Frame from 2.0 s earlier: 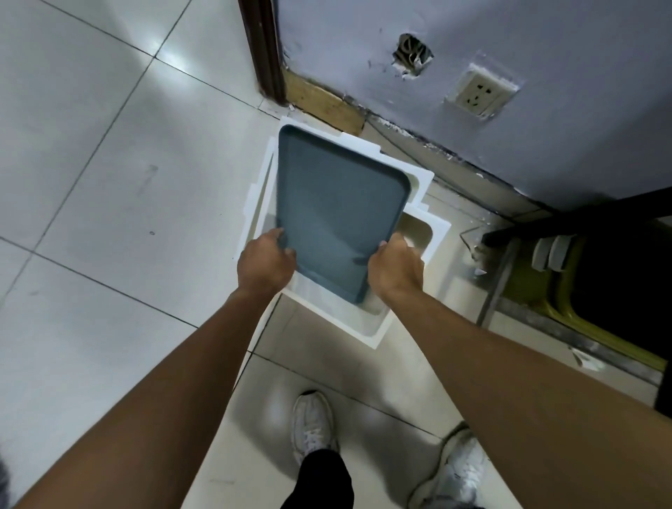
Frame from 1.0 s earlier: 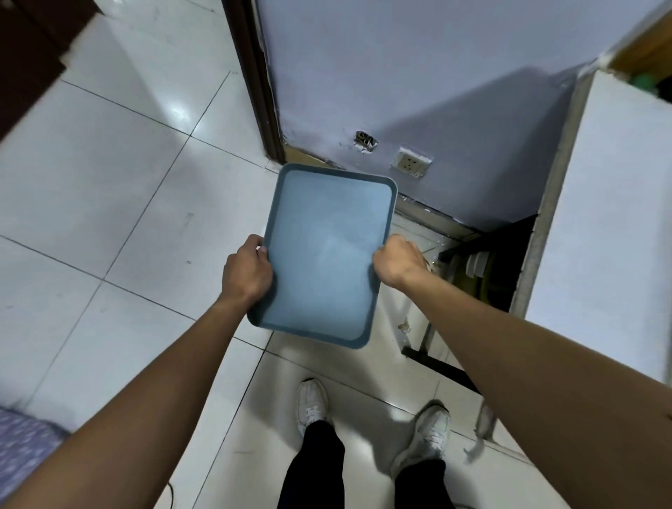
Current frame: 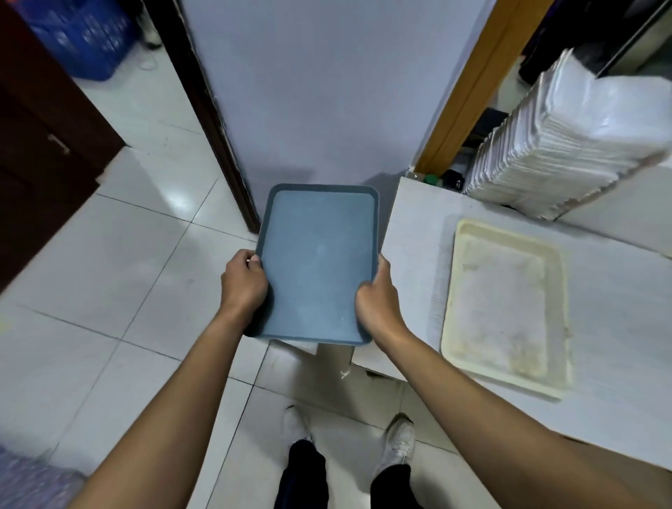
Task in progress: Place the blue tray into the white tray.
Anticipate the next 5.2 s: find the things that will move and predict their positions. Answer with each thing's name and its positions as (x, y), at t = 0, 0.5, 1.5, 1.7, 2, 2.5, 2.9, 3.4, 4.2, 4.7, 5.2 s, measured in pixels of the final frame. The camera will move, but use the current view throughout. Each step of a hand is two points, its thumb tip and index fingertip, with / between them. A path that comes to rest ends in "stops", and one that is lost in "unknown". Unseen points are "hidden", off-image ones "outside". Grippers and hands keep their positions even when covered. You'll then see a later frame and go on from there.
blue tray: (316, 262) (401, 253) (520, 312) (519, 319) (509, 317) (503, 317) (505, 318) (489, 307) (467, 300) stops
cream shallow tray: (506, 304) (506, 304) (506, 304) (506, 304) (506, 304) (506, 304) (511, 311) (492, 302) (467, 296) stops
left hand: (252, 256)/(262, 257) (340, 262)/(347, 239) (488, 327)/(469, 309) (494, 329)/(472, 310) (495, 344)/(481, 321) (486, 393)/(465, 328) (481, 390)/(463, 324) (458, 373)/(443, 323) (422, 360)/(412, 316) (422, 336)/(408, 300) (375, 319)/(362, 291)
right hand: (367, 285)/(372, 251) (480, 280)/(484, 241) (612, 366)/(614, 345) (604, 363)/(607, 343) (594, 358)/(588, 338) (566, 360)/(590, 339) (539, 399)/(576, 344) (515, 383)/(549, 347) (492, 376)/(525, 349) (501, 351)/(521, 336) (425, 326)/(442, 308)

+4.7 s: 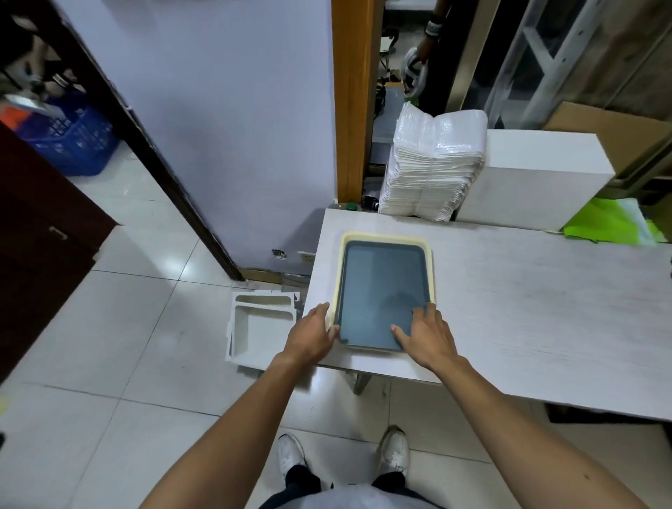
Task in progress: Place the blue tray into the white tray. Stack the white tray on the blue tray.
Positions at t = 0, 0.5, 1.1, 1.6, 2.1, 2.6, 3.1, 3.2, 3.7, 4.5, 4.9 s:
deep white tray: (264, 334) (264, 334) (264, 334) (264, 334) (264, 334) (264, 334) (264, 334) (264, 334) (259, 334) (256, 324) (237, 314)
left hand: (335, 324)/(325, 300) (292, 315)/(285, 298) (259, 332)/(255, 318) (333, 339)/(328, 312) (255, 338)/(249, 320) (222, 334)/(221, 327) (251, 363)/(253, 366) (258, 366)/(263, 371) (273, 370)/(275, 370) (263, 361)/(267, 362) (229, 350)/(231, 351)
right hand: (394, 324)/(416, 311) (334, 316)/(352, 301) (292, 325)/(302, 308) (347, 332)/(353, 312) (287, 318)/(288, 308) (259, 315)/(263, 309) (271, 316)/(274, 310) (274, 317)/(276, 309) (281, 313)/(283, 307) (277, 294)/(275, 290) (268, 278)/(263, 275)

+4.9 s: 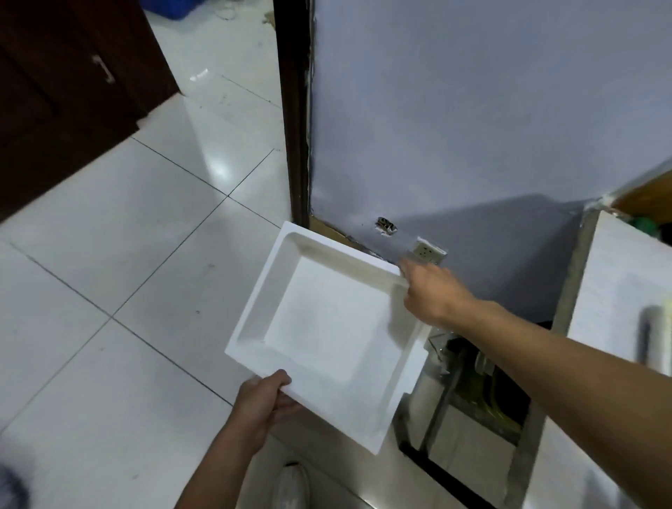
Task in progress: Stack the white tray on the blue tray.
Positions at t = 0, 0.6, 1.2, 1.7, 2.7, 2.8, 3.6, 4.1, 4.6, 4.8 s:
deep white tray: (330, 329) (480, 324) outside hidden hidden hidden outside outside outside outside
left hand: (292, 383)/(294, 385) (371, 447)/(378, 454) unknown
right hand: (415, 291)/(403, 279) outside unknown

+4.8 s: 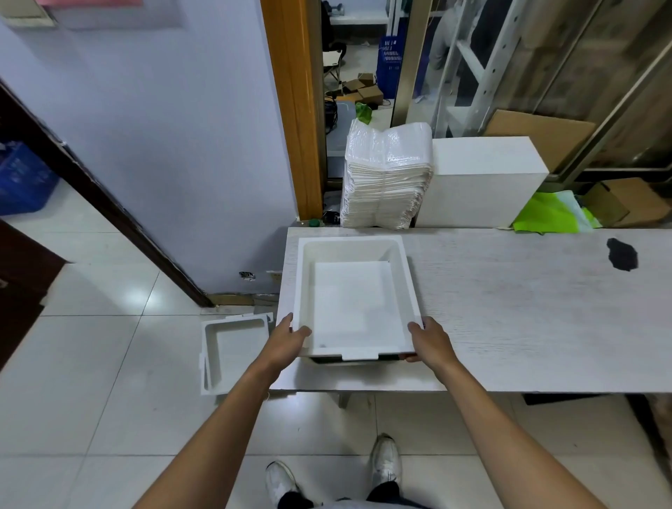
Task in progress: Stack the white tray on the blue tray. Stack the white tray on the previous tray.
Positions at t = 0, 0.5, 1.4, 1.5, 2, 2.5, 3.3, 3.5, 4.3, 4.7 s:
left hand: (308, 328)/(303, 319) (312, 331)/(302, 327) (284, 313)/(274, 313) (279, 311)/(270, 309) (230, 303)/(222, 301) (172, 327)/(168, 325) (172, 361)/(174, 357) (183, 351)/(185, 347) (208, 358)/(208, 356) (213, 372)/(204, 366)
right hand: (413, 325)/(411, 322) (417, 324)/(410, 332) (401, 297)/(421, 290) (393, 293)/(412, 283) (333, 280)/(349, 266) (257, 291)/(272, 273) (241, 336)/(245, 319) (231, 335)/(239, 326) (251, 351)/(261, 343) (264, 357)/(273, 351)

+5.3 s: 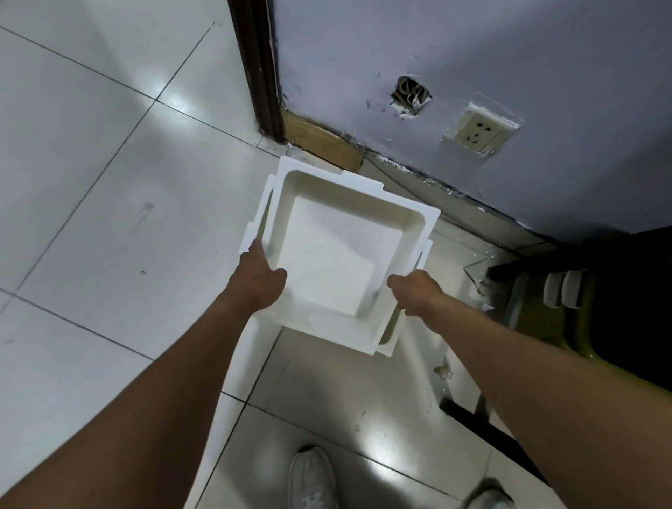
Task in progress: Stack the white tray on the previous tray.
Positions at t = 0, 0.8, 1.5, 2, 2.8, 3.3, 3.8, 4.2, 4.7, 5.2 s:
deep white tray: (341, 255) (361, 242) hidden hidden hidden hidden hidden hidden hidden hidden
left hand: (279, 273)/(263, 256) (233, 238)/(220, 241) unknown
right hand: (394, 282)/(395, 291) (498, 241)/(487, 240) unknown

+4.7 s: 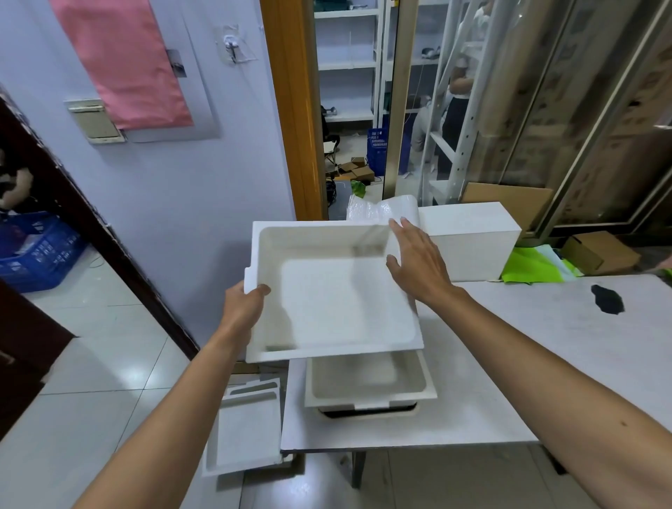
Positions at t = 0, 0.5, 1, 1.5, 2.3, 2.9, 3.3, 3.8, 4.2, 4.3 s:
deep white tray: (332, 289) (329, 285) (338, 295) (336, 315) (342, 324) (344, 300) (348, 309) (363, 320) (360, 335) (360, 337)
left hand: (267, 286)/(268, 279) (267, 291)/(269, 288) (272, 296)/(265, 286) (264, 305)/(241, 284) (278, 302)/(276, 307) (282, 311)/(284, 317) (290, 328)/(287, 340) (306, 337)/(306, 350) (306, 351)/(304, 363) (308, 353)/(309, 366)
right hand: (392, 257)/(396, 221) (398, 285)/(396, 287) (407, 284)/(407, 283) (404, 280)/(402, 282) (401, 277)/(413, 264) (394, 310)/(404, 306) (411, 319)/(410, 319) (427, 331)/(424, 326) (426, 344)/(426, 342) (426, 344)/(425, 342)

